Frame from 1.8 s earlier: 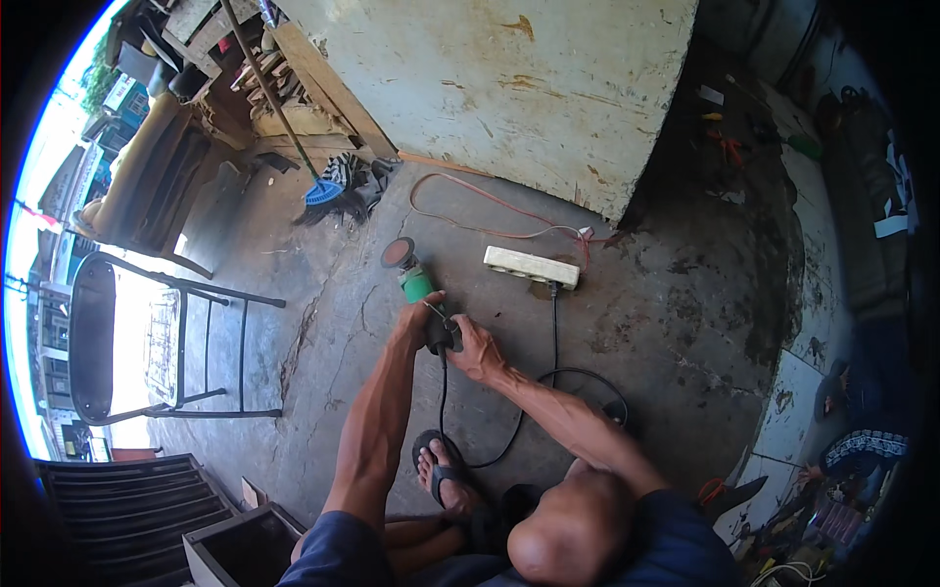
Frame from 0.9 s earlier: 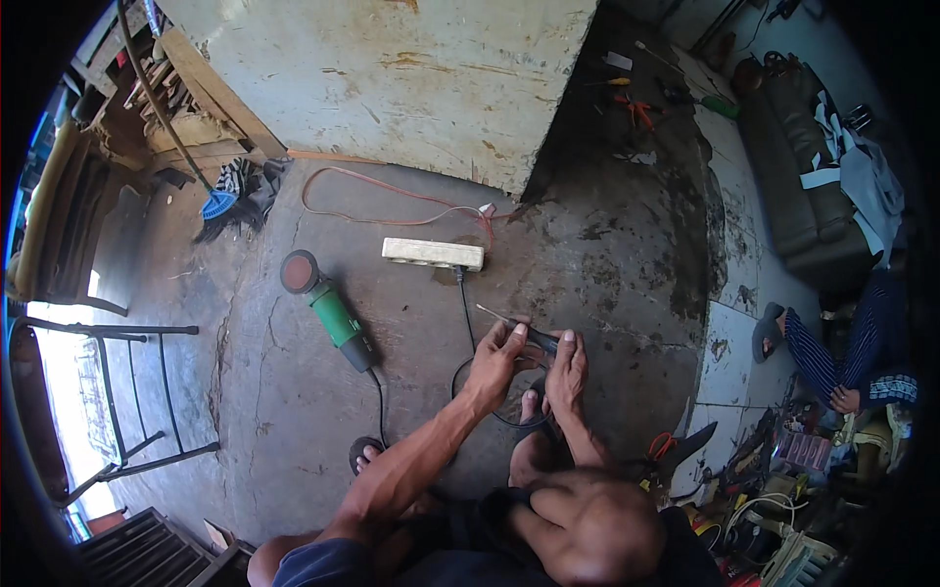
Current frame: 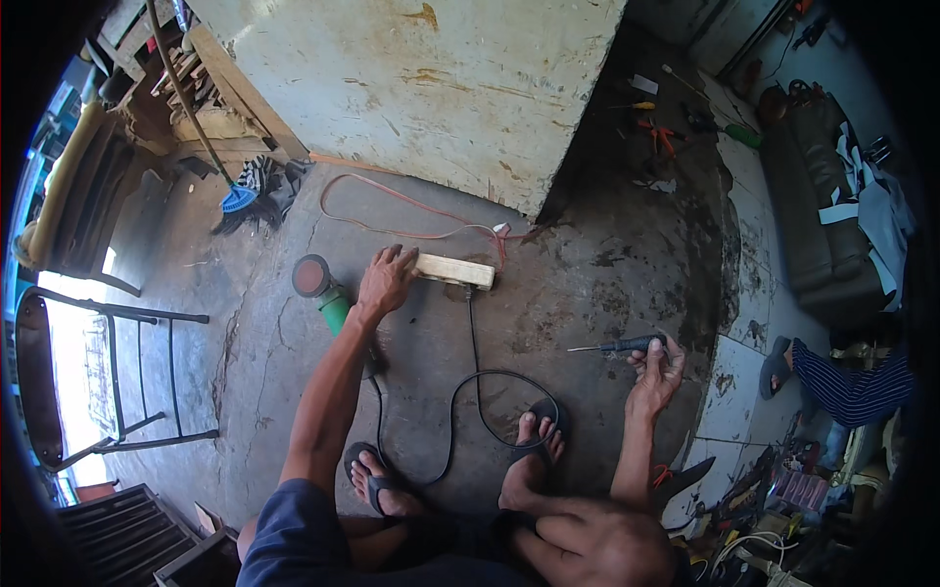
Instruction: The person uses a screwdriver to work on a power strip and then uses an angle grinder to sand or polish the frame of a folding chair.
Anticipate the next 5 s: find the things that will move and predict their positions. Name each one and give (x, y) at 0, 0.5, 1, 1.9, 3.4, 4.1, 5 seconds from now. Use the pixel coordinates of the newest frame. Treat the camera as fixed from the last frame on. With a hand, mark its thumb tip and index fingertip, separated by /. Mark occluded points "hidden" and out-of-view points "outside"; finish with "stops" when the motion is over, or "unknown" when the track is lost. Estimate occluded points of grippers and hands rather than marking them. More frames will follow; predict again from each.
blue-gray tester screwdriver: (626, 345) (541, 295) (525, 291) (550, 288) (552, 292) (545, 294) (542, 296)
cream power strip: (448, 270) (497, 310) (505, 311) (509, 310) (513, 312) (505, 313) (503, 312)
left hand: (409, 265)/(408, 244) (477, 329)/(478, 334) (489, 332)/(486, 341) (500, 331)/(490, 341) (508, 338)/(494, 341) (495, 337)/(485, 342) (492, 335)/(486, 342)
right hand: (655, 342)/(664, 336) (557, 299)/(563, 288) (533, 295)/(542, 284) (571, 279)/(580, 280) (577, 292)/(583, 275) (569, 292)/(575, 280) (565, 298)/(570, 286)

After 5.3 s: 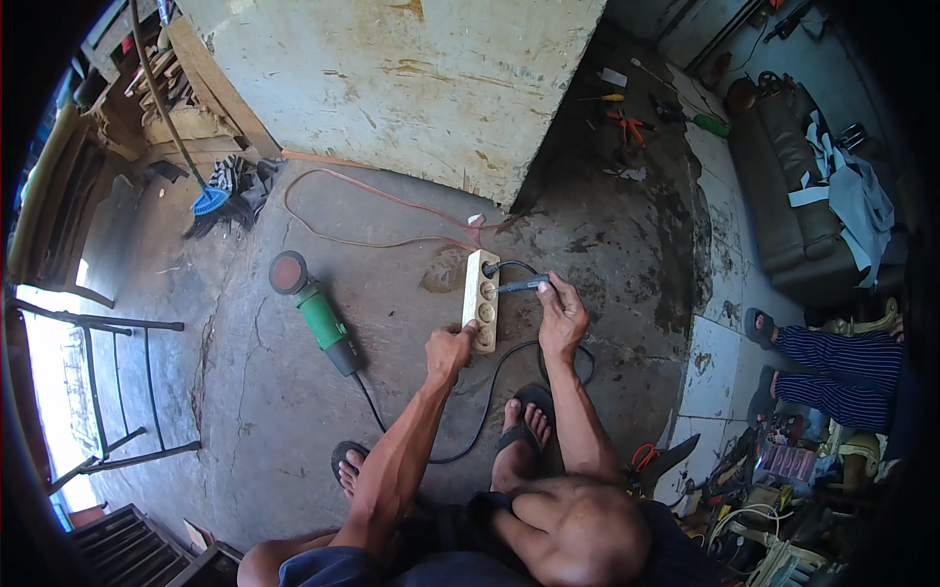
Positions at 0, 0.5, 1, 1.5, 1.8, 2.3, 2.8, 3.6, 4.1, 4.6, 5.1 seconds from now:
blue-gray tester screwdriver: (519, 286) (526, 287) (517, 289) (523, 286) (522, 290) (523, 302) (511, 302) (516, 308) (523, 309) (530, 313) (531, 320)
left hand: (471, 323)/(465, 333) (475, 324)/(467, 334) (468, 325)/(463, 334) (478, 324)/(466, 332) (478, 325)/(466, 332) (466, 325)/(465, 334) (468, 328)/(461, 336) (472, 327)/(461, 334) (484, 322)/(473, 338) (486, 329)/(470, 335) (488, 333)/(471, 336)
right hand: (545, 286)/(550, 273) (551, 287)/(554, 278) (541, 288)/(545, 278) (551, 285)/(550, 272) (547, 291)/(550, 278) (548, 303)/(554, 287) (534, 301)/(536, 288) (539, 310)/(546, 295) (542, 313)/(549, 299) (554, 317)/(556, 305) (555, 325)/(559, 311)

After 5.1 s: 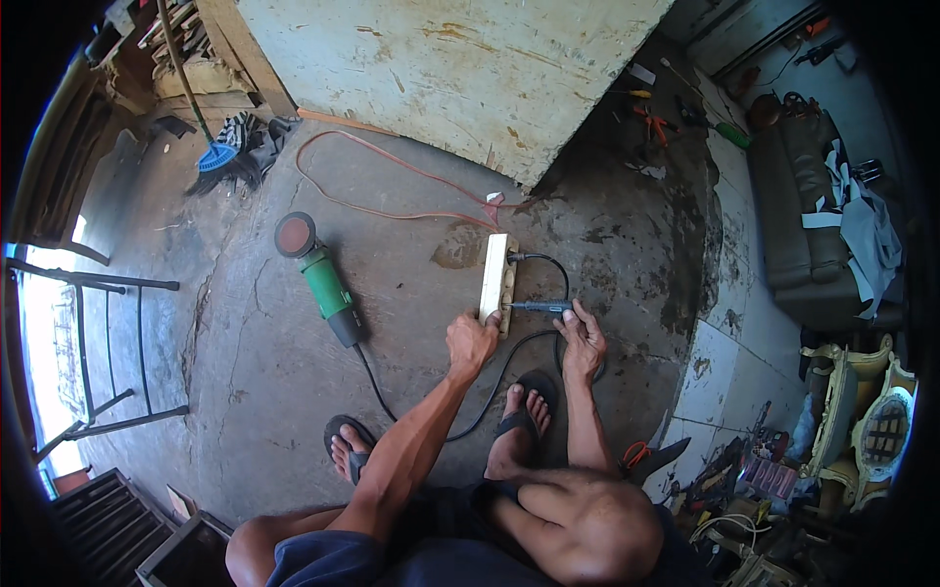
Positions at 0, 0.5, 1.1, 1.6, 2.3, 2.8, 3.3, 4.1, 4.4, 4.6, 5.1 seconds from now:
blue-gray tester screwdriver: (540, 305) (540, 300) (504, 260) (480, 255) (484, 258) (508, 239) (502, 242) (617, 342) (640, 353) stops
cream power strip: (498, 285) (501, 285) (488, 280) (487, 283) (486, 284) (488, 282) (485, 282) (479, 285) (487, 280) (478, 282) (494, 283)
black grinder plug with cord: (515, 255) (515, 255) (515, 255) (515, 255) (515, 255) (515, 255) (515, 255) (515, 255) (504, 255) (490, 256) (508, 249)
left hand: (497, 314)/(478, 316) (494, 314)/(478, 317) (474, 293)/(470, 309) (460, 289)/(458, 308) (462, 291)/(461, 310) (463, 293)/(461, 313) (463, 294)/(461, 316) (463, 311)/(448, 317) (488, 318)/(456, 296) (488, 321)/(462, 300) (490, 324)/(470, 298)
right hand: (565, 313)/(570, 300) (558, 305)/(563, 291) (531, 258)/(526, 239) (479, 235)/(483, 226) (489, 238)/(494, 230) (521, 221)/(527, 214) (513, 226)/(519, 220) (626, 301)/(634, 289) (506, 256)/(512, 237) (494, 252)/(500, 254) (522, 243)/(529, 248)

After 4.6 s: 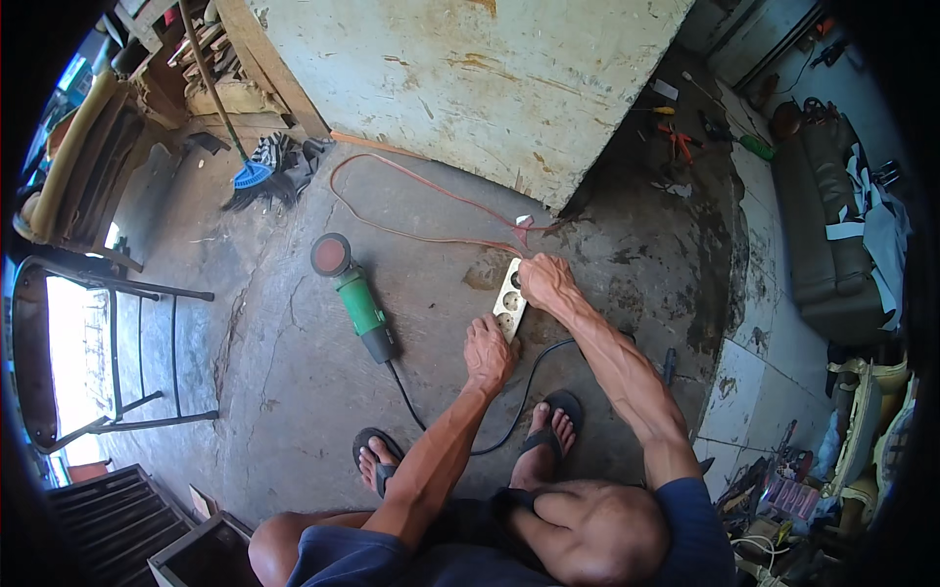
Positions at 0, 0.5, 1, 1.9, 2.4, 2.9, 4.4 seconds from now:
green angle grinder: (357, 301) (357, 301) (357, 301) (352, 294) (443, 299) (405, 329) (448, 299)
black grinder plug with cord: (520, 279) (539, 272) (514, 327) stops
left hand: (520, 340)/(494, 319) (521, 343)/(502, 317) (516, 354)/(494, 326) (387, 311)/(360, 316) (478, 331)/(449, 327) (439, 346)/(409, 348) (447, 376)/(421, 371)
right hand: (526, 273)/(532, 274) (552, 264)/(560, 269) (522, 328)/(535, 326) (467, 338)/(472, 306) (452, 292)/(435, 301) (423, 313)/(407, 324) (457, 288)/(431, 287)

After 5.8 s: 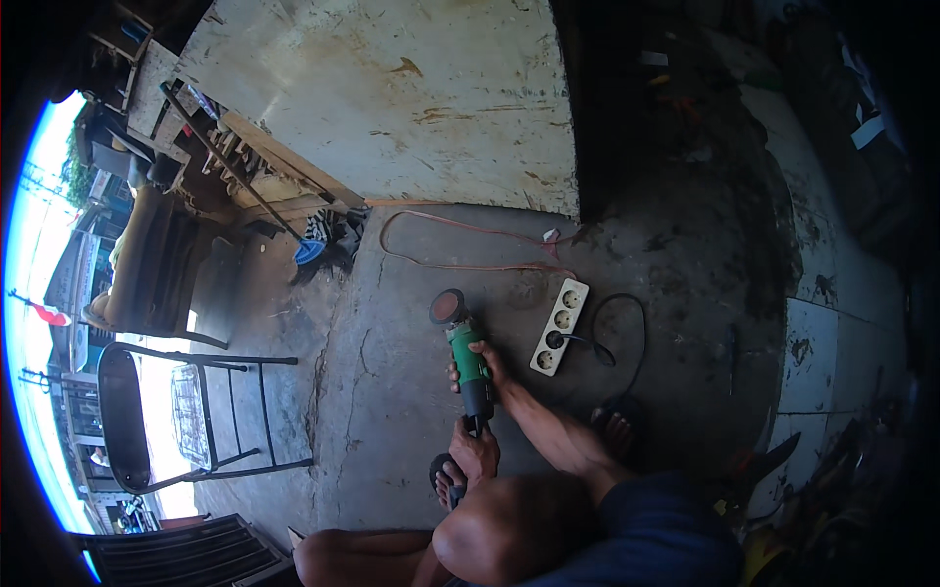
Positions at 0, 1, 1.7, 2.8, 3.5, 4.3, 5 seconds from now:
green angle grinder: (468, 357) (453, 348) (425, 348) (432, 343) (408, 345) hidden hidden
left hand: (484, 422)/(468, 419) (482, 375)/(468, 361) (441, 353)/(451, 353) (448, 347)/(449, 347) (429, 363)/(427, 352) unknown
right hand: (471, 346)/(451, 354) (560, 337)/(565, 324) (575, 339)/(582, 326) (556, 331)/(566, 321) (538, 340)/(566, 328) unknown

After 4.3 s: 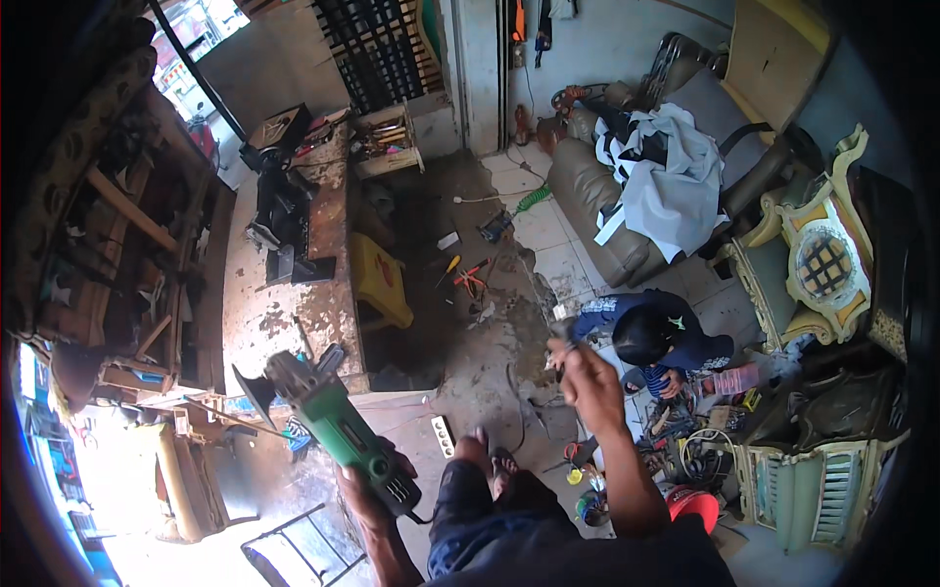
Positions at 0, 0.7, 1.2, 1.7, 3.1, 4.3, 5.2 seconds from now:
green angle grinder: (338, 426) (410, 159) (452, 137) (455, 140) (464, 142) (462, 143) (468, 179)
black grinder plug with cord: (558, 352) (565, 102) (530, 77) (517, 71) stops
left hand: (351, 469)/(376, 442) (425, 169)/(412, 174) (465, 137)/(454, 146) (461, 141)/(465, 151) (473, 146)/(460, 152) (476, 164)/(473, 169) (484, 177)/(473, 182)
right hand: (564, 359)/(546, 350) (571, 129)/(561, 141) (527, 89)/(530, 95) (516, 79)/(518, 82) (467, 138)/(458, 149) (461, 143)/(456, 148) (491, 112)/(491, 108)

